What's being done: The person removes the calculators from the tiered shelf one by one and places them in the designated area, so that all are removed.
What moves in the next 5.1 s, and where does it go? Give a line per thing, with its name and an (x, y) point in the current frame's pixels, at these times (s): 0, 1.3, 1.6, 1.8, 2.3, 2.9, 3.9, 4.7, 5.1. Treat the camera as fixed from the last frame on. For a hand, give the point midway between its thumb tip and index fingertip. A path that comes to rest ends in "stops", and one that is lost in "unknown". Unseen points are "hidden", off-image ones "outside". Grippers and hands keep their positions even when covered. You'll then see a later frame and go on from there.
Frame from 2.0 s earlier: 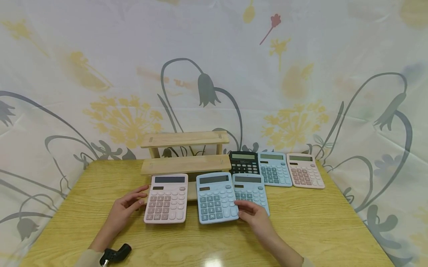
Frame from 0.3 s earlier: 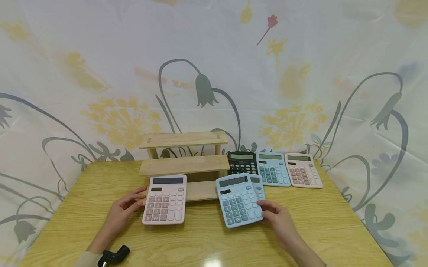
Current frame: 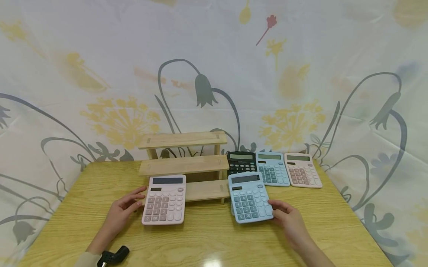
light blue calculator: (250, 197) (287, 197) (287, 197) (286, 197) (284, 197) stops
right hand: (271, 205) (307, 207) (308, 206) (307, 206) (304, 206) (302, 207) (301, 200) (268, 202) (247, 207)

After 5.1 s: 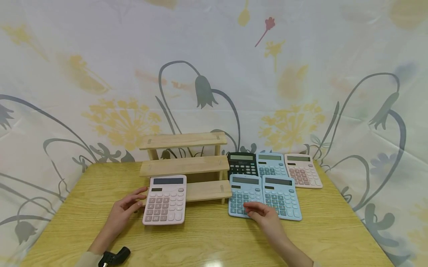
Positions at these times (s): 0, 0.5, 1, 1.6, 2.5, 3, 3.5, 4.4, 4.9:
pale pink calculator: (165, 200) (165, 200) (165, 200) (165, 200) (166, 199) (167, 200) (168, 200) (169, 201) (174, 202)
right hand: (247, 207) (222, 213) (202, 219) (188, 219) (186, 211) (188, 211) (188, 208) (189, 207) (194, 208)

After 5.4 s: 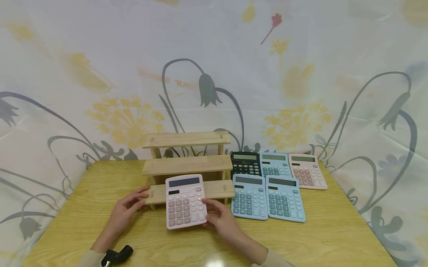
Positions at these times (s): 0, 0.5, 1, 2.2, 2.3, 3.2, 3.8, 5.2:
pale pink calculator: (186, 201) (196, 199) (209, 197) (252, 192) (256, 191) (291, 190) (311, 192) (328, 199)
right hand: (205, 207) (215, 204) (228, 202) (271, 199) (275, 199) (308, 199) (329, 202) (348, 205)

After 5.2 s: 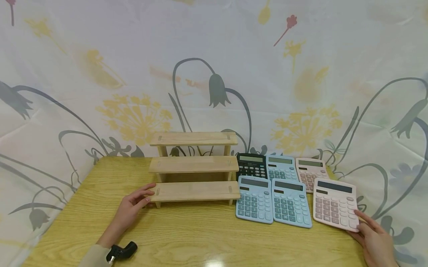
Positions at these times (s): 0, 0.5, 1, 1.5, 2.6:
pale pink calculator: (336, 205) (333, 205) (328, 206) stops
right hand: (356, 212) (354, 214) (354, 216) (353, 216) (320, 205)

